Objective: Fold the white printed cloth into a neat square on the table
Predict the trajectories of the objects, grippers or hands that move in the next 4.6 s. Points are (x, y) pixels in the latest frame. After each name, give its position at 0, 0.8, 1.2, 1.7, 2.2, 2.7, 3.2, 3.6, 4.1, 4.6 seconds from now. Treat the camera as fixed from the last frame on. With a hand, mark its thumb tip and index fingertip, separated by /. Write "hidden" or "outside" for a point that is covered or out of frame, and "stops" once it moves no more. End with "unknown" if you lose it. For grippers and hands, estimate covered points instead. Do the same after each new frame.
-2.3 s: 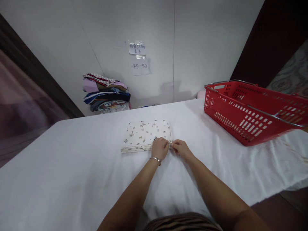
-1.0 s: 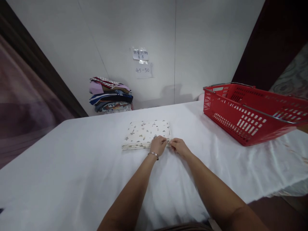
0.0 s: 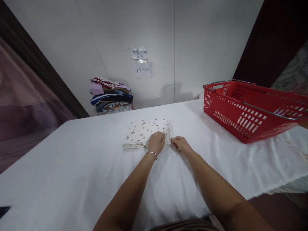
left hand: (164, 138)/(166, 136) (166, 143)/(168, 140) (162, 136)/(165, 134) (164, 141)/(167, 139) (164, 141)/(167, 139) (166, 142)/(168, 142) (162, 145)/(162, 143) (126, 144)/(126, 144) (125, 147)/(125, 143) (123, 146)/(124, 143)

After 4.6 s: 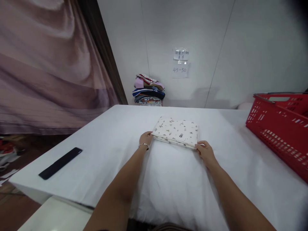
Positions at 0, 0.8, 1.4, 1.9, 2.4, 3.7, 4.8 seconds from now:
left hand: (151, 134)/(152, 132) (178, 138)/(179, 135) (191, 146)/(194, 142) (193, 146)/(195, 144) stops
right hand: (195, 144)/(198, 144) (196, 144)/(199, 144) (195, 142)/(199, 143) (199, 141)/(200, 143) (195, 133)/(197, 138) (193, 128)/(195, 131) (192, 124)/(194, 125)

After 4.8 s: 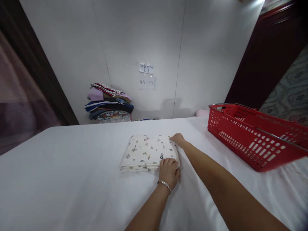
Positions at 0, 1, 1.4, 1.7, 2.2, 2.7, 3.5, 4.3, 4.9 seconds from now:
white printed cloth: (150, 152) (150, 152) (151, 152) (151, 152) (152, 151) (152, 153) (155, 155) stops
left hand: (177, 169)/(180, 167) (177, 170)/(179, 167) (178, 170)/(179, 167) (179, 170)/(179, 167) (180, 169)/(180, 168) (171, 170)/(174, 167) (124, 168)/(126, 161) (127, 161)/(129, 156) (136, 158)/(134, 153)

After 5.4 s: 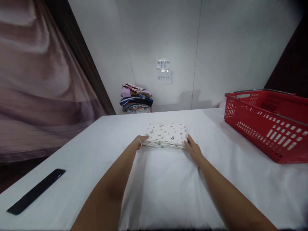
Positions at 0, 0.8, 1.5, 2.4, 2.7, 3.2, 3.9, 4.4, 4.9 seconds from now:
white printed cloth: (166, 135) (162, 145) (163, 144) (164, 144) (164, 144) (166, 146) (170, 151) (166, 150) (165, 151)
left hand: (150, 136)/(146, 139) (147, 156)/(144, 156) (146, 158)/(142, 154) (146, 157)/(142, 154) (146, 157)/(142, 154) (150, 158)/(146, 155) (144, 148)/(143, 141) (141, 143)/(144, 139) (156, 151)/(155, 142)
right hand: (185, 142)/(188, 136) (173, 143)/(173, 137) (178, 142)/(178, 139) (179, 138)/(185, 138) (179, 137)/(185, 140) (183, 138)/(187, 139) (186, 135)/(190, 136) (184, 136)/(189, 132) (168, 134)/(169, 128)

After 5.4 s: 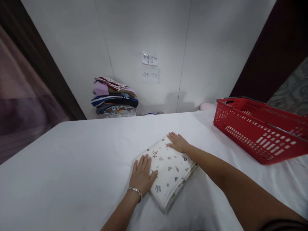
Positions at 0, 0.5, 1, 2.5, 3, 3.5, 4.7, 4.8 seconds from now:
white printed cloth: (165, 168) (166, 165) (167, 163) (164, 156) (160, 155) (161, 157) (194, 177) (188, 177)
right hand: (168, 145)/(167, 136) (182, 140)/(183, 135) (188, 149)/(190, 148) (188, 154)/(187, 147) (188, 155)/(184, 144) (196, 167)/(185, 151) (198, 125)/(196, 126) (189, 134)/(190, 136)

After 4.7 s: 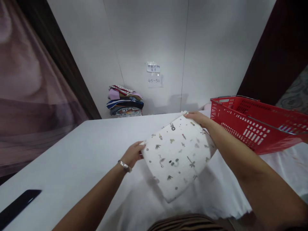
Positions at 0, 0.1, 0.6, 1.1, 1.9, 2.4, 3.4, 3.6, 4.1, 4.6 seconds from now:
white printed cloth: (178, 155) (176, 158) (168, 154) (168, 156) stops
left hand: (146, 144)/(146, 142) (149, 150)/(149, 150) (145, 150)/(145, 151) (150, 145)/(149, 144) (166, 128)/(166, 131) (168, 128)/(168, 130) (167, 129)/(167, 130) (166, 131)/(165, 131) (159, 135)/(158, 138) (158, 135)/(158, 138)
right hand: (183, 117)/(183, 119) (179, 126)/(181, 128) (170, 127)/(171, 128) (170, 128)/(170, 128) (171, 127)/(170, 126) (169, 125)/(169, 124) (168, 126)/(169, 126) stops

